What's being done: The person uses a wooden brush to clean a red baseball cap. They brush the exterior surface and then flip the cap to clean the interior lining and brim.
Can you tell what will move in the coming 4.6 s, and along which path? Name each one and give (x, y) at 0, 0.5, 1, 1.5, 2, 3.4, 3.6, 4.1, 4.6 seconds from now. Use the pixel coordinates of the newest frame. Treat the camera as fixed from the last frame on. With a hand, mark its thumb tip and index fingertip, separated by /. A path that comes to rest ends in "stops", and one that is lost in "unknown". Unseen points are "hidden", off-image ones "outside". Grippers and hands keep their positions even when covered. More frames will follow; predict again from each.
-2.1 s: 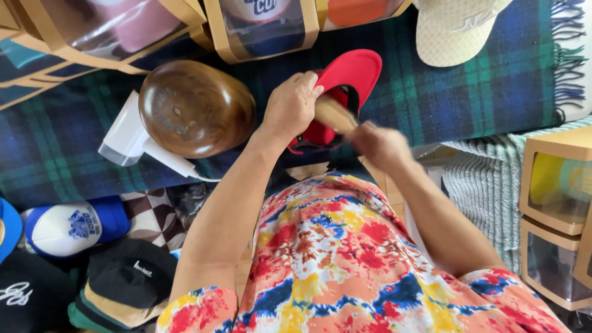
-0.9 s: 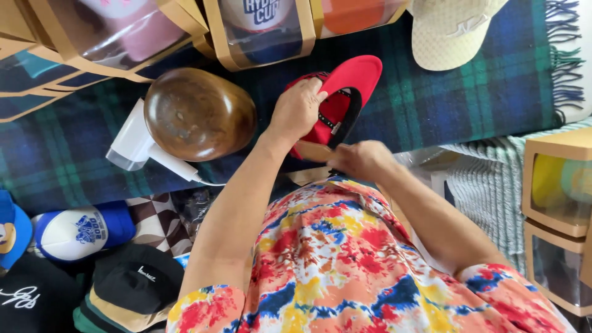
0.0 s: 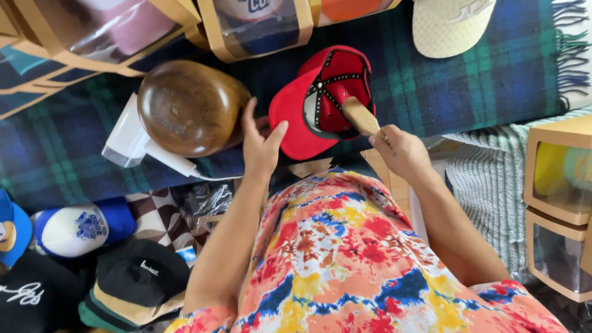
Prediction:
red baseball cap: (324, 102) (319, 105) (322, 111) (323, 109) (323, 110) (312, 104) (315, 109) (311, 104) (314, 103)
wooden brush: (361, 117) (340, 98) (309, 131) (323, 110) (307, 123) (313, 138) (353, 94) (319, 136) (349, 90)
left hand: (284, 122)/(253, 100) (298, 145)/(296, 139) (302, 147)/(301, 143) (300, 147)/(294, 147) (302, 148)/(295, 147) (283, 138)/(280, 133) (282, 140)/(278, 135) (280, 139)/(274, 133) (278, 134)/(272, 129)
right hand: (372, 140)/(382, 133) (355, 126)/(357, 108) (322, 147)/(321, 136) (334, 127)/(330, 112) (319, 146)/(318, 129) (325, 157)/(334, 147) (356, 121)/(370, 123) (338, 158)/(344, 153) (355, 117)/(365, 116)

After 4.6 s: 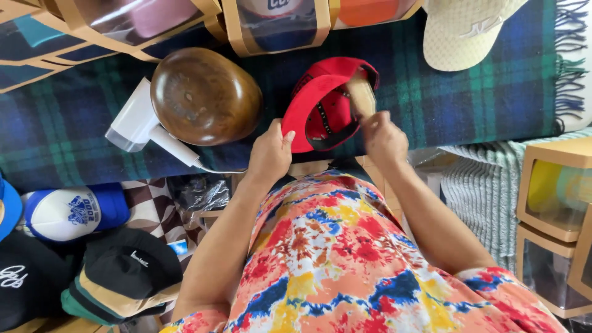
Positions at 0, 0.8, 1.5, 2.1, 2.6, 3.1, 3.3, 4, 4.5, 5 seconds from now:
red baseball cap: (329, 104) (327, 82) (334, 88) (331, 94) (334, 103) (335, 91) (337, 87) (339, 91) (335, 102) (331, 99)
wooden brush: (362, 96) (318, 128) (354, 111) (334, 109) (314, 156) (358, 96) (324, 136) (334, 131) (338, 128) (343, 114)
left hand: (292, 131)/(285, 125) (301, 68)/(298, 65) (323, 59)/(325, 49) (323, 64)/(327, 52) (324, 69)/(332, 55) (335, 81)/(328, 41) (325, 68)/(318, 63) (335, 79)/(335, 65) (336, 96)/(342, 80) (322, 85)/(327, 69)
right hand: (364, 123)/(375, 123) (334, 145)/(348, 136) (359, 135)/(371, 136) (359, 131)/(365, 124) (335, 168)/(350, 163) (367, 121)/(383, 123) (344, 153)/(350, 145) (351, 151)/(364, 147) (347, 144)/(357, 137) (355, 138)/(365, 138)

